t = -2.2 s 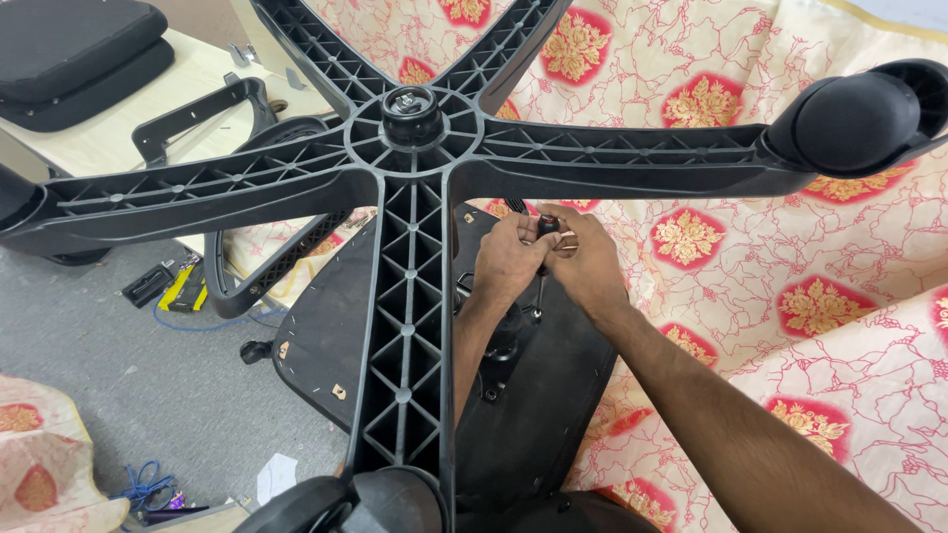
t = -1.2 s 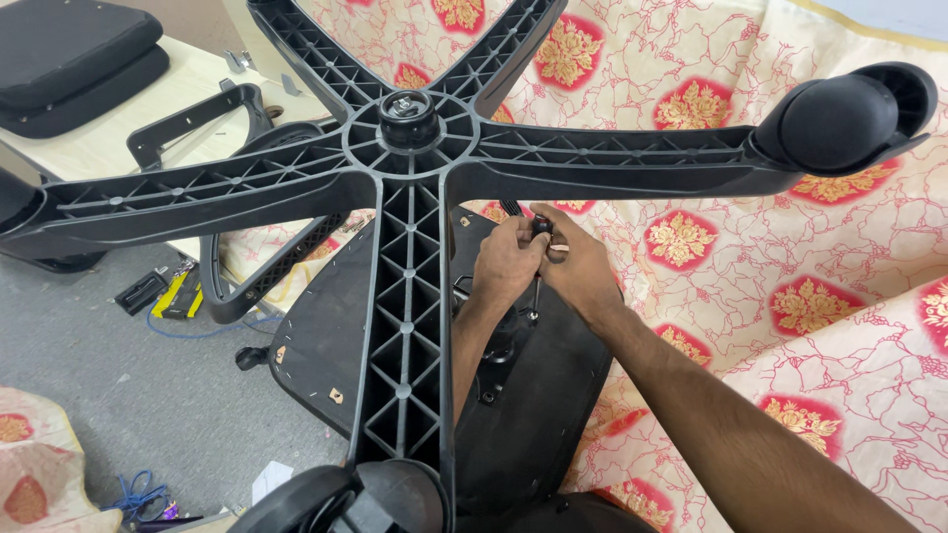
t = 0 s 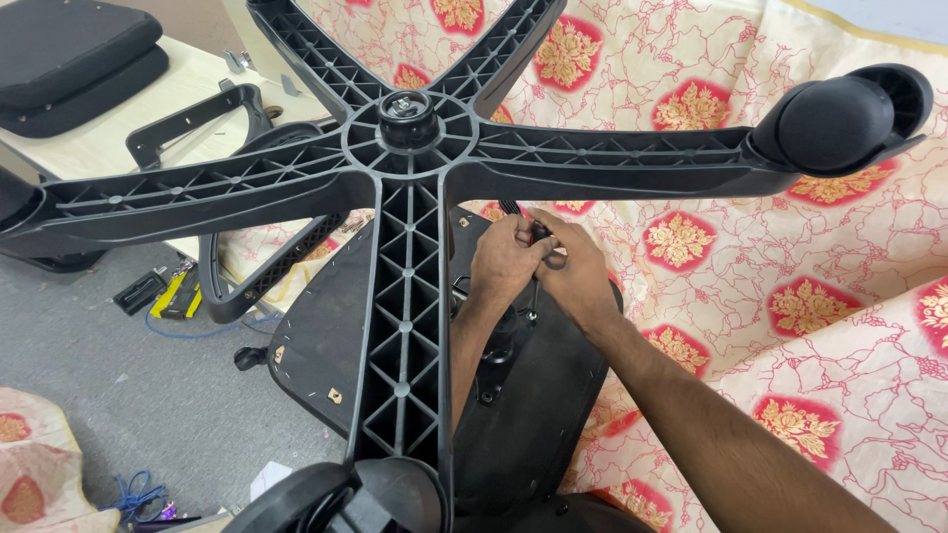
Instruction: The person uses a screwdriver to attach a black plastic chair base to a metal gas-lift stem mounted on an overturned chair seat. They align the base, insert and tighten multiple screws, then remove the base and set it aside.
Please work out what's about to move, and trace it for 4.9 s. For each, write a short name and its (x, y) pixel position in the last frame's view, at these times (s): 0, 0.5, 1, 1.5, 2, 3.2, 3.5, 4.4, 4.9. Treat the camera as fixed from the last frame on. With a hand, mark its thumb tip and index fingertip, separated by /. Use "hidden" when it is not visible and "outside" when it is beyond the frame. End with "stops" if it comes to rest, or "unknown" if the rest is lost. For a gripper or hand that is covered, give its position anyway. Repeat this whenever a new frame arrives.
left hand: (555, 240)/(537, 237) (553, 241)/(540, 229) (560, 241)/(544, 235) (564, 247)/(532, 243) (561, 247)/(527, 239) (543, 260)/(541, 252) (549, 281)/(532, 277) (547, 284)/(540, 272) (546, 289)/(539, 282)
right hand: (533, 259)/(532, 208) (539, 260)/(537, 203) (540, 262)/(540, 207) (543, 265)/(539, 210) (541, 264)/(536, 208) (549, 240)/(547, 207) (548, 243)/(534, 216) (530, 248)/(546, 241) (538, 256)/(549, 248)

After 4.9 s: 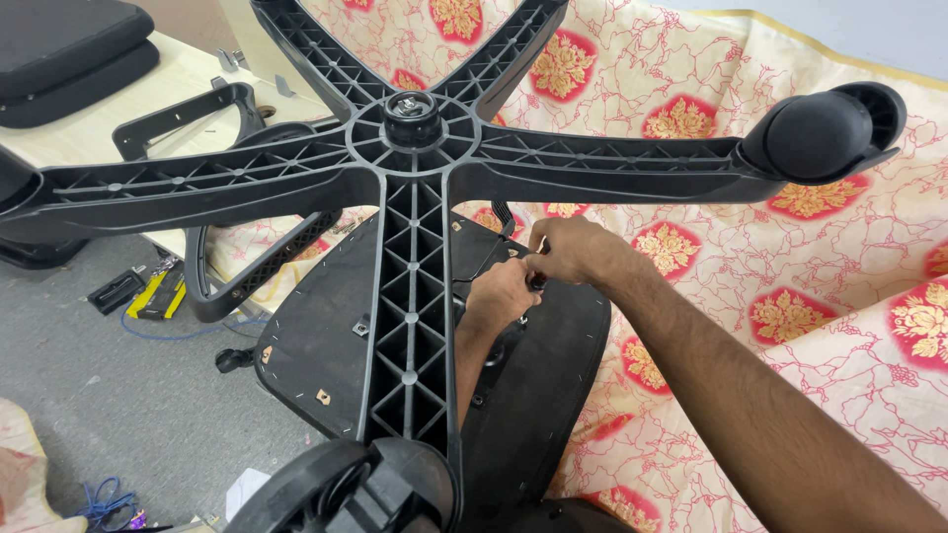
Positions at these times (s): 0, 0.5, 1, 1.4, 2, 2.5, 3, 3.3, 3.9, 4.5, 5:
red and black screwdriver: (535, 275) (536, 275) (537, 279) (539, 278) (541, 277) (539, 272) (536, 270) (540, 271) (541, 270) (534, 265) (520, 261)
left hand: (541, 299)/(534, 292) (542, 300)/(534, 293) (542, 298)/(530, 291) (540, 297)/(530, 292) (543, 298)/(535, 284) (555, 290)/(542, 278) (552, 287)/(545, 276) (552, 288)/(541, 265) (551, 287)/(543, 269) (551, 276)/(540, 267) (535, 261)/(515, 258)
right hand: (535, 266)/(546, 259) (540, 274)/(540, 264) (551, 273)/(539, 270) (542, 252)/(557, 262) (542, 256)/(555, 263) (534, 240)/(553, 253) (544, 267)/(541, 261) (542, 251)/(556, 258) (546, 258)/(543, 257) (524, 245)/(524, 231) (526, 322)/(540, 321)

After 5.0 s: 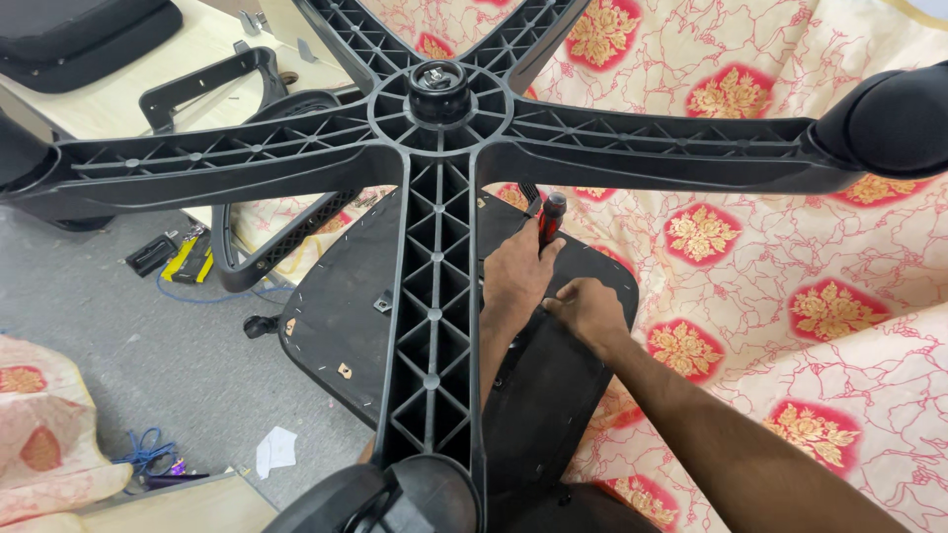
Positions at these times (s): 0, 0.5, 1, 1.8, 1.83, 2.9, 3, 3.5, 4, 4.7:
red and black screwdriver: (545, 240) (549, 246) (551, 250) (554, 294) (555, 298) hidden hidden (573, 349) stops
left hand: (562, 240)/(540, 237) (564, 249)/(542, 249) (562, 246)/(544, 253) (569, 305)/(553, 311) (569, 311)/(551, 312) (560, 367)/(557, 352) (568, 359)/(561, 347) (581, 373)/(546, 318) (593, 357)/(547, 306) (586, 368)/(548, 314)

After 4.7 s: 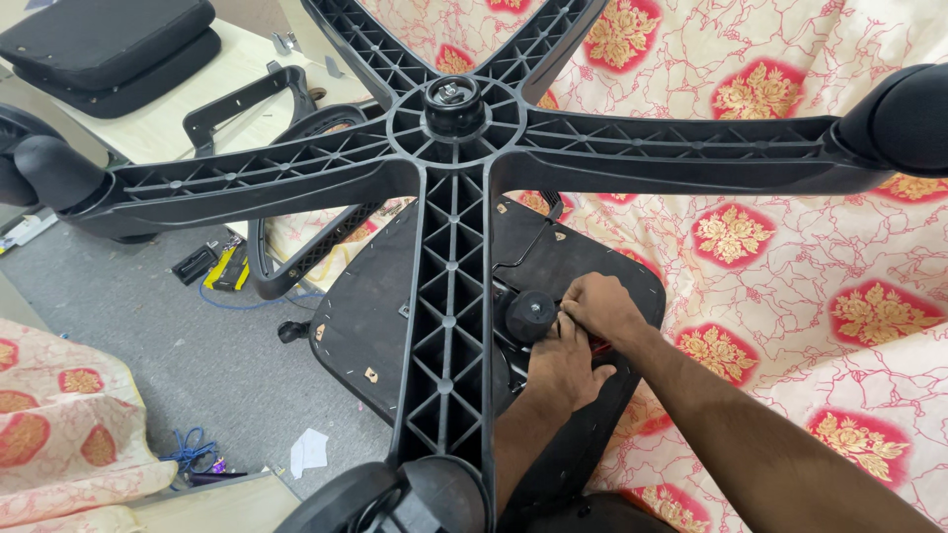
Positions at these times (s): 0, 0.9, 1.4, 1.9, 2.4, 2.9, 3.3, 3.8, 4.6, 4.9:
small metal screw: (561, 305) (559, 305) (563, 308) (562, 304) (564, 304) (562, 304) hidden hidden (595, 309) (605, 346)
left hand: (610, 372)/(570, 318) (603, 370)/(569, 325) (604, 374)/(569, 321) (603, 373)/(573, 321) (603, 371)/(573, 324) (601, 374)/(572, 325) (602, 373)/(574, 321) (604, 378)/(574, 324) (589, 344)/(576, 310) (588, 363)/(590, 342)
right hand: (566, 306)/(569, 305) (569, 310)/(562, 298) (569, 307)/(569, 305) (566, 304)/(574, 306) (573, 305)/(567, 299) (568, 304)/(567, 302) (562, 297)/(573, 285) (565, 292)/(559, 291) (604, 314)/(604, 305) (605, 350)/(603, 339)

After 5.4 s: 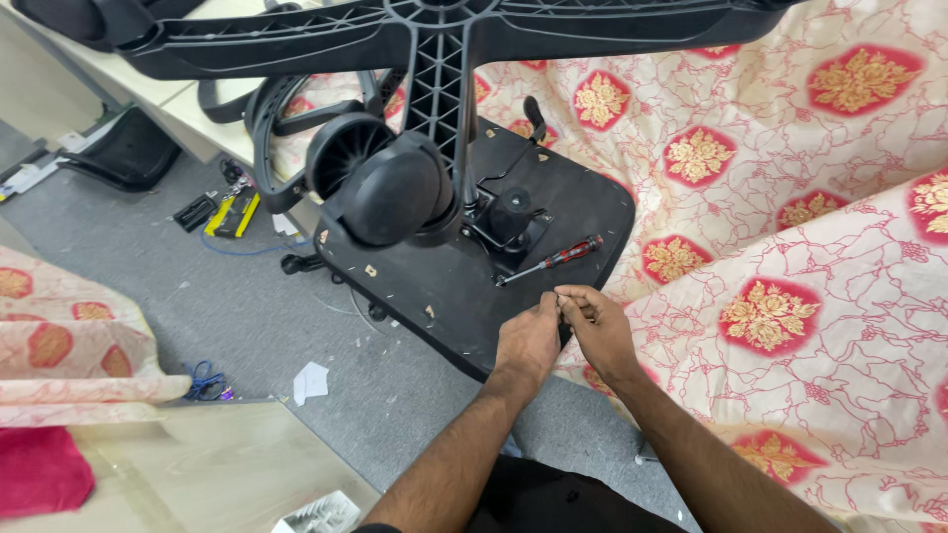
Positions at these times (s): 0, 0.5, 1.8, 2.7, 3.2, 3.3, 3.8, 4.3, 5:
small metal screw: (558, 301) (497, 306) (288, 164) (327, 137) (340, 120) (344, 123) (349, 134) hidden hidden
left hand: (554, 315)/(550, 308) (492, 319)/(487, 325) (272, 161)/(279, 160) (316, 134)/(322, 135) (345, 128)/(344, 137) (348, 128)/(348, 138) (349, 141)/(360, 142) (325, 135)/(334, 134) (349, 190)/(356, 184)
right hand: (563, 302)/(556, 293) (501, 306)/(496, 309) (297, 163)/(300, 174) (336, 135)/(341, 137) (333, 120)/(339, 119) (335, 119)/(340, 117) (345, 135)/(344, 130) (331, 137)/(333, 132) (346, 181)/(344, 178)

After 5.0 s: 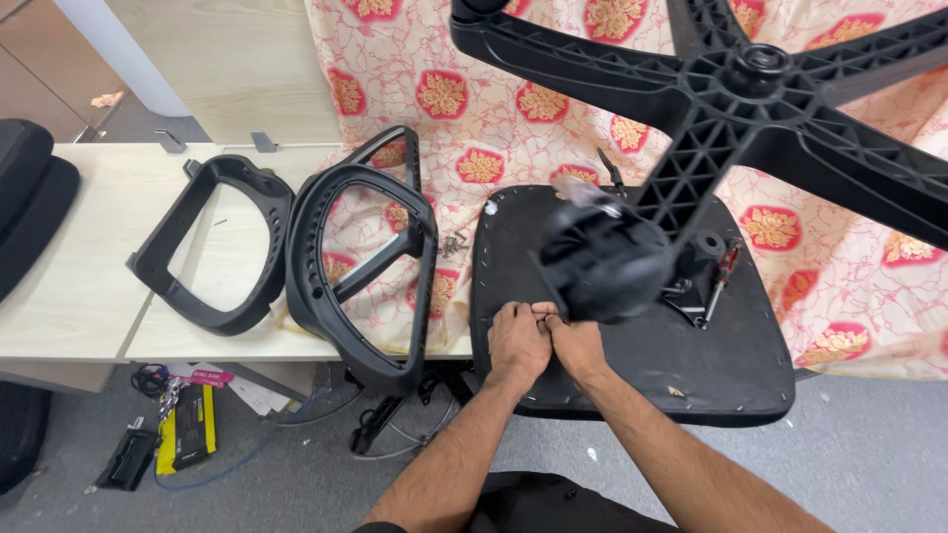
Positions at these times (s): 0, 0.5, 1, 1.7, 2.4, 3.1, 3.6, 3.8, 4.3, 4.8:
black five-leg chair base with gas-lift stem: (751, 81) (751, 81) (751, 81) (751, 81) (751, 81) (743, 100) (733, 82) (739, 77) (730, 24) (752, 47)
red and black screwdriver: (720, 281) (720, 281) (720, 281) (720, 320) (584, 325) (672, 310) (791, 291) stops
left hand: (544, 324)/(531, 313) (614, 367)/(589, 336) (617, 363)/(589, 339) (638, 360)/(623, 346) (574, 332)/(563, 335) (585, 323)/(570, 327) (699, 217)/(665, 212) (687, 204)/(664, 201) (692, 184)/(673, 153) (661, 154)/(675, 143)
right hand: (550, 317)/(535, 315) (687, 335)/(697, 308) (698, 326)/(706, 322) (672, 349)/(666, 348) (588, 371)/(585, 378) (678, 242)/(698, 211) (701, 207)/(694, 188) (708, 187)/(700, 180) (719, 111)/(723, 103) (704, 126)/(715, 116)

